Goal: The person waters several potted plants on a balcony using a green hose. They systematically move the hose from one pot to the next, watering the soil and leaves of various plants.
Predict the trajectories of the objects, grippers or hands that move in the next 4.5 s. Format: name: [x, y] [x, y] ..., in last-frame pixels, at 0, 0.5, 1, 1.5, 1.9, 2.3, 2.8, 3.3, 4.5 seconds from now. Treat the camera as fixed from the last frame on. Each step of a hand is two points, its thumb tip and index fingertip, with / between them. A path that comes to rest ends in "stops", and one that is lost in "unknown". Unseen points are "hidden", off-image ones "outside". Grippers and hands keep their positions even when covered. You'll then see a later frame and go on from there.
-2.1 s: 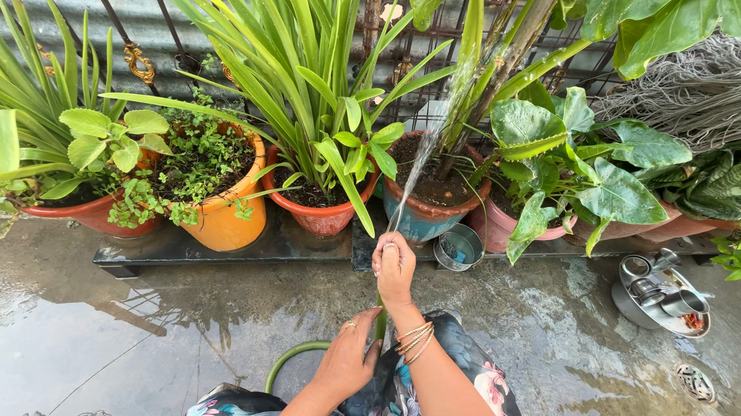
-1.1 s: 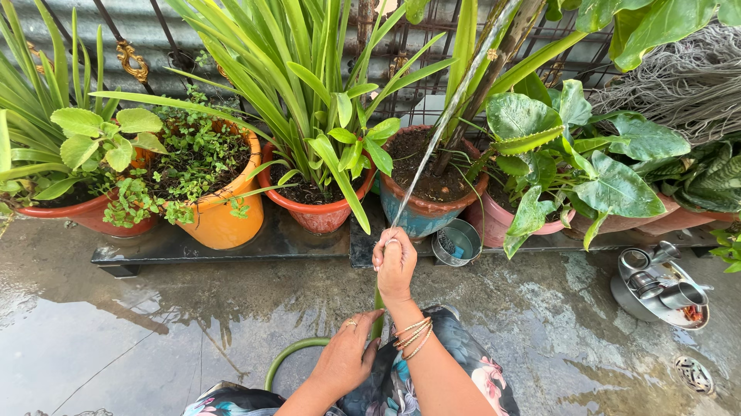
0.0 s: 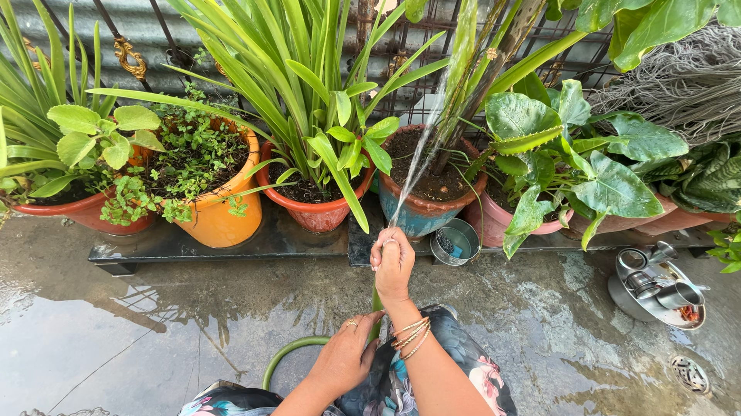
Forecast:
green garden hose: [377, 310] [377, 309] [377, 309] [378, 308] [380, 306] [381, 304] [388, 303] [394, 305] [360, 303]
left hand: [376, 345]/[381, 312] [375, 345]/[382, 313] [374, 346]/[381, 313] [374, 346]/[380, 314] [374, 346]/[380, 316] [374, 346]/[379, 315] [374, 347]/[379, 315] [374, 348]/[380, 315] [356, 316]/[366, 322]
right hand: [389, 240]/[380, 246] [386, 240]/[378, 246] [387, 240]/[378, 246] [389, 240]/[381, 247] [396, 238]/[387, 244] [399, 237]/[393, 242] [424, 231]/[417, 231] [434, 227]/[426, 230] [393, 236]/[384, 243]

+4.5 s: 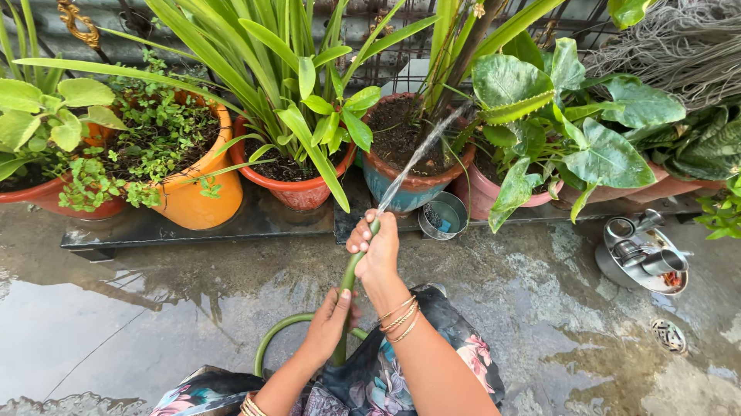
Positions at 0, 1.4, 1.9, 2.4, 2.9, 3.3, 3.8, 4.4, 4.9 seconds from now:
right hand: [380, 212]/[372, 219] [369, 217]/[359, 226] [359, 221]/[349, 230] stops

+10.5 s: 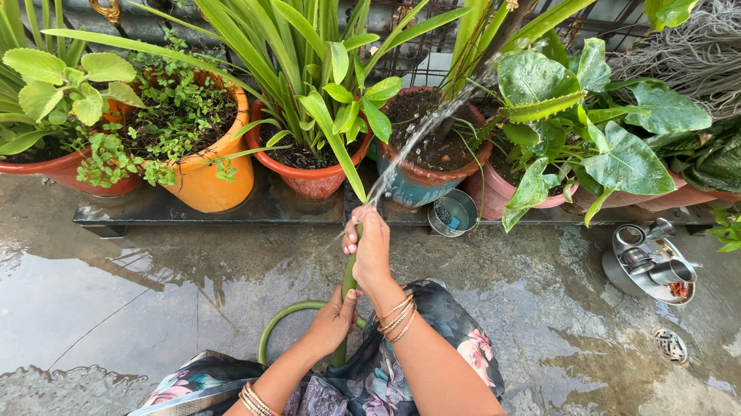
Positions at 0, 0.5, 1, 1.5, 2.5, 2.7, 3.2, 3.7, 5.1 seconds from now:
right hand: [365, 214]/[355, 221] [330, 213]/[324, 213] [327, 214]/[325, 216] [314, 220]/[315, 222] [319, 217]/[323, 224] stops

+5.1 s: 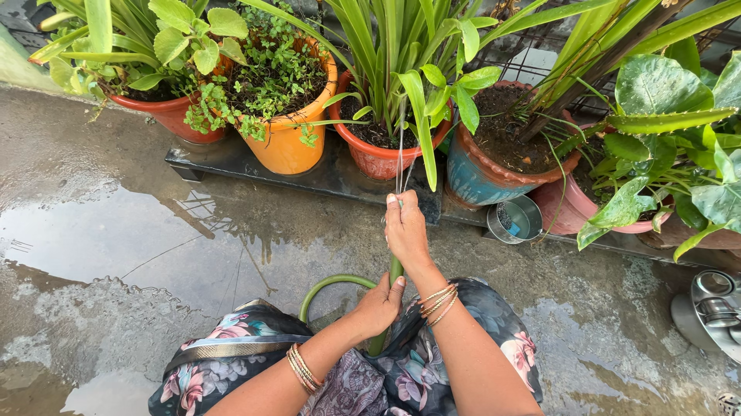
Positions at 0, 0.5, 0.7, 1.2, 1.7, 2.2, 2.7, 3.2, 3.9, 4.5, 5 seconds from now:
green garden hose: [396, 270] [399, 271] [397, 271] [395, 272] [396, 273] [398, 274] [398, 274] [394, 278] [393, 279] [385, 289] [373, 293]
left hand: [403, 279]/[399, 288] [405, 280]/[402, 283] [404, 279]/[401, 283] [402, 277]/[395, 279] [404, 281]/[398, 287] [404, 282]/[405, 292] [404, 283]/[405, 292] [403, 285]/[400, 292] [403, 285]/[401, 290] [401, 295]/[392, 281] [394, 308]/[374, 280]
right hand: [389, 197]/[392, 206] [389, 198]/[392, 207] [389, 198]/[392, 206] [387, 201]/[387, 204] [385, 200]/[390, 204] [382, 204]/[388, 209] [383, 204]/[389, 209] [360, 214]/[366, 216] [355, 216]/[362, 218] [328, 237]/[335, 233] [314, 235]/[321, 234]

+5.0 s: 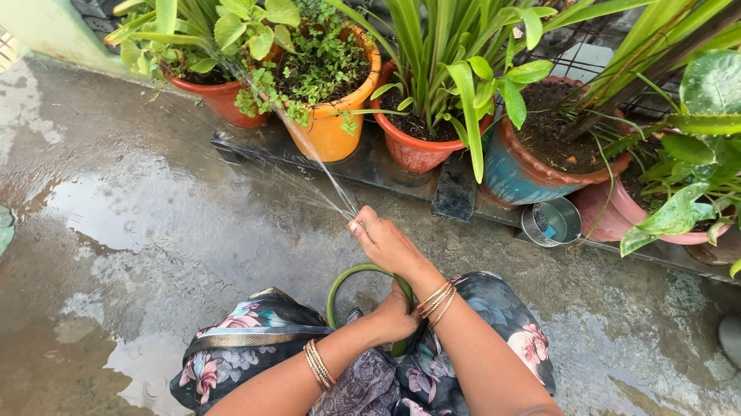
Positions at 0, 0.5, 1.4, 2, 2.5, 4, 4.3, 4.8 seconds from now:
green garden hose: [405, 289] [402, 282] [498, 287] [505, 276] [489, 262] [589, 325] [613, 332] [626, 344]
left hand: [424, 306]/[405, 276] [420, 308]/[398, 285] [474, 312]/[465, 299] [488, 294]/[462, 289] [473, 283]/[451, 280] [549, 338]/[534, 323] [557, 362]/[533, 350] [566, 356]/[544, 352]
right hand: [353, 226]/[359, 225] [368, 208]/[375, 211] [612, 228]/[602, 230] [627, 232]/[614, 229] [599, 211]/[591, 209] outside outside outside

